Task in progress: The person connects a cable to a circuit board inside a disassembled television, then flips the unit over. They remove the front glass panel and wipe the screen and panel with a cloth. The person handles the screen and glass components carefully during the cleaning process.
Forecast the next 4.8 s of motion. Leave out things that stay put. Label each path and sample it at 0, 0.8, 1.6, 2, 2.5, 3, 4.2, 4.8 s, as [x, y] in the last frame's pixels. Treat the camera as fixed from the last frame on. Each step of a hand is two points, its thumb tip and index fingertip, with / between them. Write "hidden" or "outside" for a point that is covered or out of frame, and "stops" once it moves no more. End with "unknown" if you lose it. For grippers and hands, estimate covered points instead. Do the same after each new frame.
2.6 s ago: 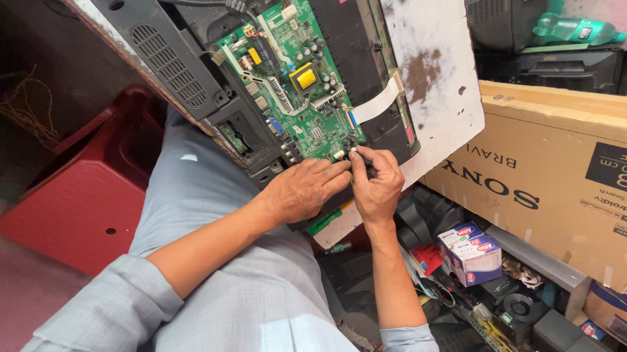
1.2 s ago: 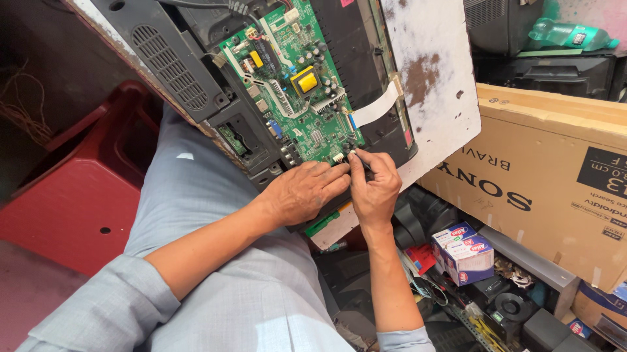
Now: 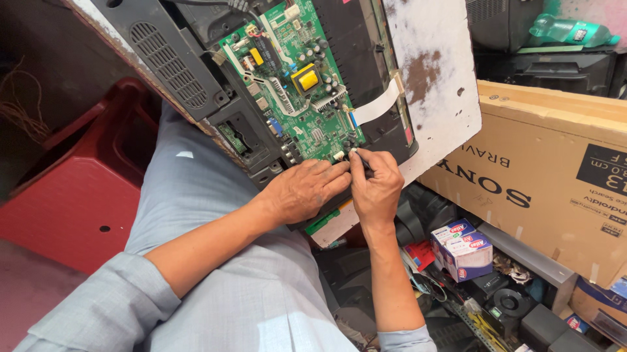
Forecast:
thin black-and-white cable with white connectors: [353, 153] [353, 151] [355, 154] [353, 153] [352, 152] [352, 161] [341, 153] [337, 159]
left hand: [327, 191]/[348, 174] [328, 190]/[347, 174] [327, 191]/[345, 176] [328, 192]/[346, 176] [326, 190]/[345, 176] [339, 162]/[345, 144] [337, 158]/[337, 161] [330, 158]/[331, 159]
right hand: [354, 153]/[356, 150] [354, 154]/[359, 148] [357, 157]/[360, 150] [354, 156]/[358, 150] [352, 155]/[356, 148] [352, 166]/[357, 159] [347, 163]/[350, 162] [344, 164]/[347, 164]

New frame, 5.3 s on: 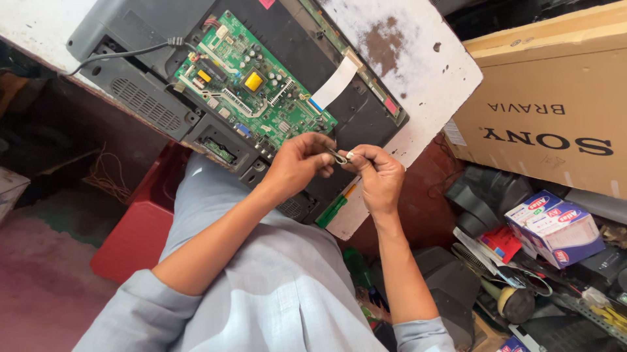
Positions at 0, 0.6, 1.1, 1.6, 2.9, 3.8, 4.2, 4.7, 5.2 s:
thin black-and-white cable with white connectors: [342, 156] [344, 156] [345, 156] [345, 157] [347, 157] [345, 152] [328, 152] [334, 146] [345, 131]
left hand: [329, 157]/[334, 147] [337, 156]/[343, 154] [333, 154]/[341, 152] [336, 155]/[341, 152] [338, 156]/[342, 154] [337, 150]/[343, 146] [322, 161]/[327, 154] [323, 161]/[335, 148] [324, 165]/[335, 131]
right hand: [355, 152]/[352, 153] [353, 157]/[347, 154] [352, 156]/[347, 153] [352, 156]/[347, 155] [353, 151]/[349, 154] [365, 152]/[367, 143] [337, 164]/[338, 153] [338, 160]/[338, 151] [347, 124]/[350, 118]

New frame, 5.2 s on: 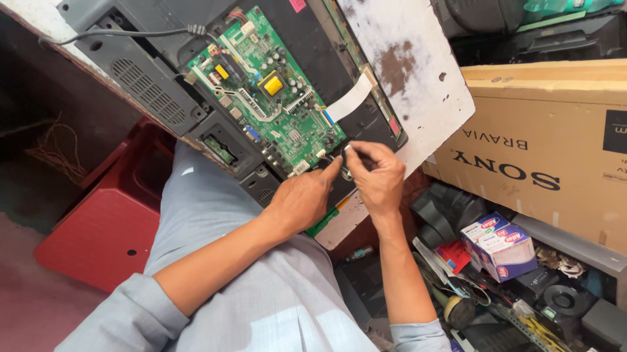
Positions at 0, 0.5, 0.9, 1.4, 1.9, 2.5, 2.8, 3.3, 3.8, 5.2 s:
left hand: [324, 188]/[337, 155] [323, 192]/[339, 161] [324, 193]/[337, 168] [326, 192]/[338, 170] [324, 192]/[337, 169] [325, 193]/[334, 176] [325, 191]/[336, 171] [322, 192]/[338, 163] [323, 190]/[341, 162] [324, 194]/[332, 177]

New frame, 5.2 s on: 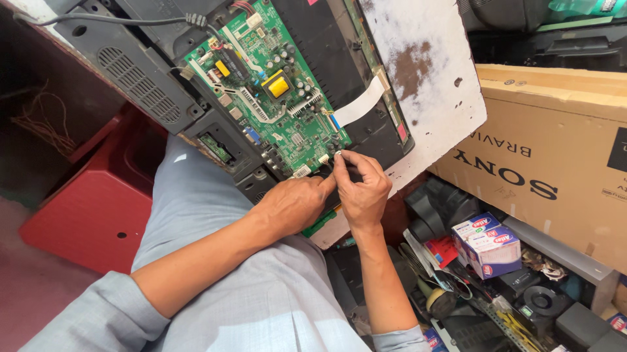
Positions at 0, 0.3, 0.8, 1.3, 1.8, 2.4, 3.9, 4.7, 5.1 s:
thin black-and-white cable with white connectors: [337, 157] [342, 158] [347, 164] [341, 159] [340, 158] [350, 160] [341, 147] [334, 141] [336, 141]
left hand: [319, 198]/[328, 182] [317, 198]/[334, 172] [316, 200]/[338, 165] [316, 201]/[338, 163] [317, 200]/[337, 170] [315, 193]/[336, 157] [318, 184]/[334, 163] [321, 184]/[325, 174] [320, 184]/[328, 172]
right hand: [338, 157]/[343, 150] [343, 160]/[349, 155] [353, 156]/[358, 150] [346, 154]/[350, 149] [346, 154]/[350, 150] [357, 159]/[364, 142] [345, 147]/[348, 142] [335, 142]/[340, 134] [338, 143]/[343, 134]

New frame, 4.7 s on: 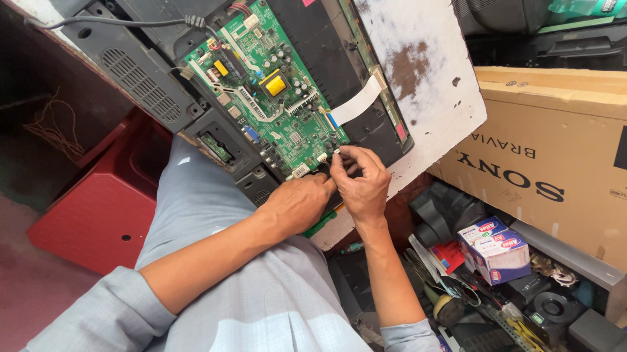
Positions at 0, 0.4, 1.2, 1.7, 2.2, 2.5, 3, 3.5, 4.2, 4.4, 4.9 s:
left hand: [321, 196]/[326, 187] [321, 197]/[328, 185] [321, 197]/[326, 187] [321, 196]/[325, 188] [322, 196]/[328, 185] [323, 195]/[328, 185] [322, 196]/[327, 184] [322, 195]/[326, 186] [322, 196]/[325, 189] [322, 195]/[325, 188] [320, 194]/[341, 164]
right hand: [336, 156]/[341, 148] [339, 157]/[344, 149] [336, 155]/[342, 148] [335, 155]/[341, 148] [336, 155]/[341, 149] [337, 155]/[342, 149] [338, 154]/[342, 149] [337, 153]/[342, 147] [337, 152]/[341, 148] [338, 151]/[342, 148] [349, 151]/[351, 143]

